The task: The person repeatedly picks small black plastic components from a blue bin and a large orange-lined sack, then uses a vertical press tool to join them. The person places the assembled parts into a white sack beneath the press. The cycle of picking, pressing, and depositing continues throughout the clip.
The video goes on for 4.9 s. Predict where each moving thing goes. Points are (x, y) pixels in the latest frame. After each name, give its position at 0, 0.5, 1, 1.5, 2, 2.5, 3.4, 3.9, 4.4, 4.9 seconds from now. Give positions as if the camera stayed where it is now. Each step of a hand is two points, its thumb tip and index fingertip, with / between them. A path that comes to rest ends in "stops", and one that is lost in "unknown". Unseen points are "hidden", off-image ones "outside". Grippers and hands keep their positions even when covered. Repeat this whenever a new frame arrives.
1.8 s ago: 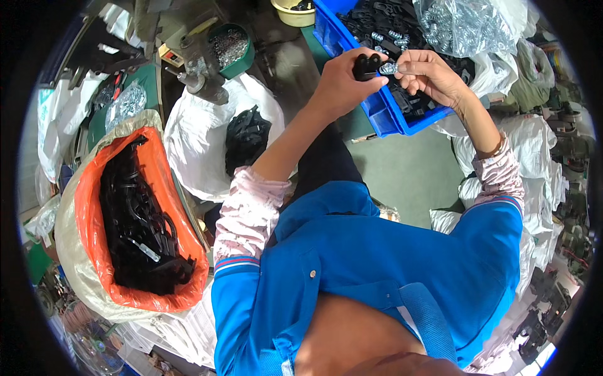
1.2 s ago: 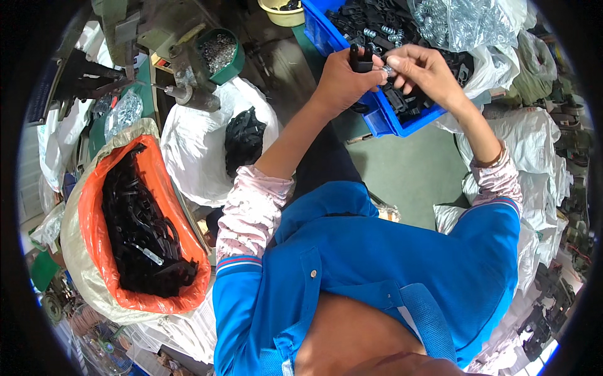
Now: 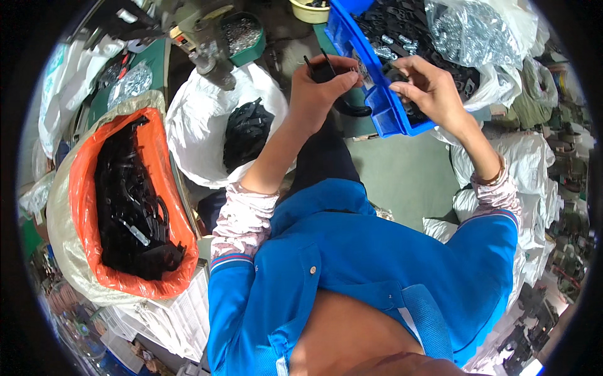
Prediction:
black curved plastic lever: (329, 83) (257, 100) (230, 116) (239, 111) (249, 136) (258, 137) (259, 111) (257, 107) (237, 131) (223, 109)
small metal coil spring: (359, 71) (279, 84) (273, 83) (267, 83) (261, 82) (265, 98) hidden hidden hidden hidden
small black plastic block: (396, 75) (295, 74) (263, 74) (270, 71) (264, 67) (267, 82) (270, 85) hidden hidden hidden
left hand: (354, 75)/(353, 64) (280, 92)/(274, 82) (244, 89)/(244, 86) (253, 86)/(254, 82) (254, 119)/(256, 94) (267, 120)/(266, 96) (280, 102)/(265, 86) (272, 107)/(257, 114) (251, 129)/(238, 139) (239, 108)/(225, 118)
right hand: (397, 86)/(397, 68) (307, 65)/(296, 57) (276, 69)/(265, 59) (282, 62)/(273, 54) (273, 52)/(264, 51) (272, 71)/(267, 68) (281, 83)/(277, 79) (295, 66)/(282, 65) (316, 2)/(313, 0) (267, 53)/(252, 44)

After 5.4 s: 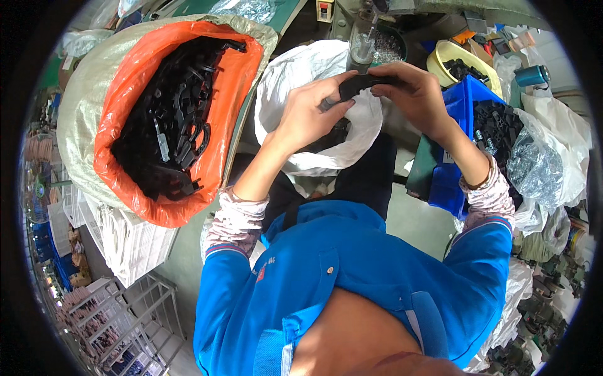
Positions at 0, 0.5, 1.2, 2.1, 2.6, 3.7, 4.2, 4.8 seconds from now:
black curved plastic lever: (337, 95) (349, 39) (341, 39) (360, 31) hidden hidden hidden hidden
black plastic hinge link: (381, 81) (391, 37) (380, 38) (395, 27) hidden hidden hidden hidden
black curved plastic lever: hidden hidden hidden hidden (181, 134) (286, 111) (400, 138) (426, 140)
left hand: (348, 104)/(334, 102) (352, 49)/(338, 45) (346, 47)/(333, 37) (353, 49)/(345, 36) (190, 131)/(183, 117) (293, 122)/(269, 83) (417, 142)/(415, 134) (444, 150)/(442, 143)
right hand: (377, 88)/(371, 71) (382, 41)/(383, 26) (379, 39)/(375, 33) (392, 41)/(392, 31) (391, 32)/(396, 29) (484, 143)/(486, 138) (486, 154)/(493, 148) (482, 160)/(481, 151)

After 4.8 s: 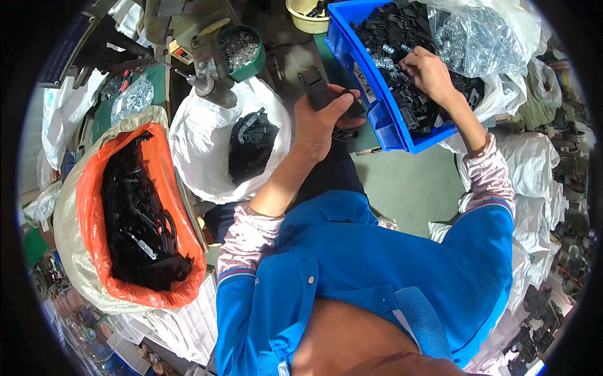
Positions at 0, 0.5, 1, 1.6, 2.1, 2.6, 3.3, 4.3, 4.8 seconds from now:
black curved plastic lever: (323, 102) (321, 103) (308, 98) (281, 107) (234, 139) (233, 159) (232, 161) (255, 171) (249, 141)
small metal coil spring: hidden (402, 62) (406, 55) (301, 99) (251, 118) (253, 133) (256, 111) (257, 141) hidden
small black plastic block: hidden hidden (333, 92) (303, 100) (250, 122) (261, 127) (263, 103) (257, 124) (257, 121)
left hand: (348, 97)/(344, 91) (346, 101)/(343, 90) (336, 103)/(331, 86) (308, 112)/(296, 97) (258, 131)/(239, 116) (244, 149)/(238, 144) (224, 144)/(227, 131) (256, 157)/(255, 136) (264, 140)/(244, 129)
right hand: (412, 70)/(405, 62) (410, 65)/(404, 56) (405, 57)/(402, 49) (314, 94)/(297, 88) (258, 91)/(245, 91) (268, 117)/(261, 123) (272, 92)/(259, 90) (257, 117)/(256, 112) (266, 126)/(260, 124)

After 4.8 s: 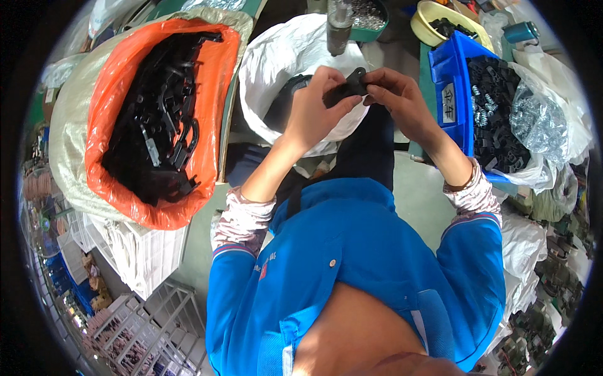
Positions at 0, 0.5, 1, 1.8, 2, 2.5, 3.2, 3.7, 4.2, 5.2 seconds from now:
black curved plastic lever: (339, 94) (333, 98) (302, 108) (318, 67) (315, 67) (325, 32) (322, 6) (317, 5) (311, 6) hidden
black plastic hinge link: hidden hidden (425, 27) (367, 43) (363, 46) (362, 22) (361, 6) (360, 2) (353, 1) hidden
left hand: (356, 101)/(340, 81) (344, 103)/(327, 108) (307, 118)/(294, 126) (331, 78)/(318, 79) (329, 78)/(315, 77) (319, 44)/(311, 38) (327, 18)/(303, 4) (319, 14)/(304, 13) (314, 15)/(301, 11) (155, 135)/(151, 136)
right hand: (368, 90)/(360, 85) (390, 55)/(382, 49) (430, 27)/(427, 22) (374, 53)/(358, 34) (362, 56)/(349, 37) (358, 31)/(352, 13) (354, 13)/(352, 3) (360, 2)/outside (354, 12)/(357, 1) outside

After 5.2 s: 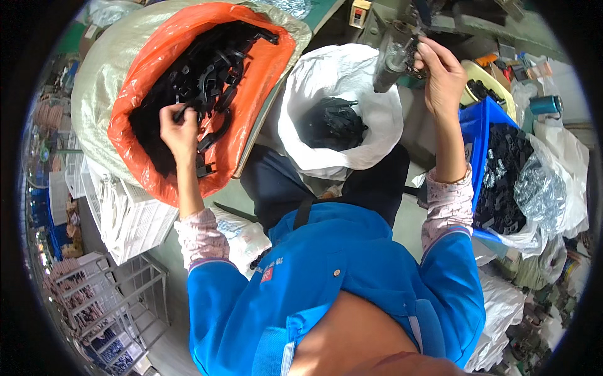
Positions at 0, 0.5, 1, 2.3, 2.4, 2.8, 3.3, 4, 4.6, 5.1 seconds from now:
black curved plastic lever: (183, 113) (344, 98) (402, 126) (389, 127) (378, 124) (367, 118) (349, 110) (340, 96) (348, 126) (354, 130)
small metal coil spring: hidden hidden (485, 161) (450, 148) (428, 132) (388, 121) hidden hidden (377, 95) (376, 108)
small black plastic block: hidden hidden hidden (411, 131) (398, 127) (383, 124) (379, 111) (382, 106) (389, 87) (388, 97)
left hand: (190, 107)/(185, 106) (323, 126)/(332, 109) (411, 164)/(418, 149) (411, 145)/(417, 125) (397, 141)/(402, 117) (383, 136)/(384, 118) (380, 115)/(376, 95) (366, 105)/(364, 98) (358, 123)/(366, 108) (361, 132)/(368, 107)
right hand: (421, 47)/(421, 38) (425, 93)/(425, 84) (485, 179)/(482, 162) (446, 155)/(452, 143) (430, 142)/(433, 129) (398, 126)/(393, 114) (390, 126)/(387, 111) (392, 113)/(389, 100) (405, 84)/(400, 77) (400, 90)/(395, 85)

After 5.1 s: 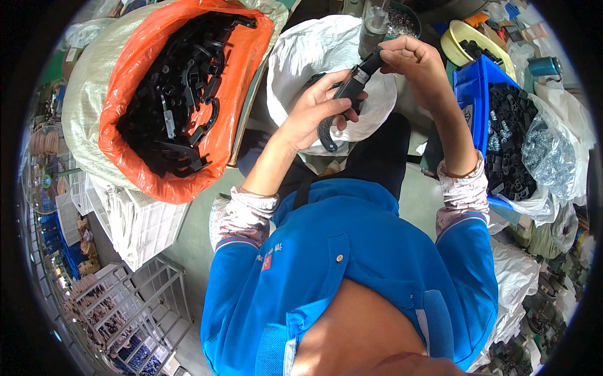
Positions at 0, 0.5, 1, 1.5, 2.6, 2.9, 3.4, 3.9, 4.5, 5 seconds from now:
black curved plastic lever: (341, 102) (344, 101) (366, 84) (346, 97) (372, 73) (351, 66) (354, 60) (365, 34) (363, 6) (354, 9)
small black plastic block: (372, 63) (369, 67) (390, 73) hidden hidden hidden hidden hidden hidden hidden
black plastic hinge link: hidden hidden hidden hidden (411, 49) (396, 50) (398, 48) (400, 26) (398, 9) (392, 10)
left hand: (348, 102)/(353, 76) (352, 98)/(358, 77) (379, 95)/(372, 85) (345, 107)/(338, 105) (379, 72)/(364, 73) (360, 77)/(346, 76) (362, 74)/(346, 70) (358, 47)/(345, 44) (369, 16)/(350, 4) (358, 18)/(339, 8)
right hand: (384, 54)/(379, 49) (378, 61)/(375, 56) (401, 87)/(395, 72) (471, 40)/(468, 37) (421, 44)/(403, 38) (405, 51)/(393, 41) (403, 53)/(393, 43) (395, 33)/(387, 19) (392, 13)/(387, 8) (389, 12)/(384, 10)

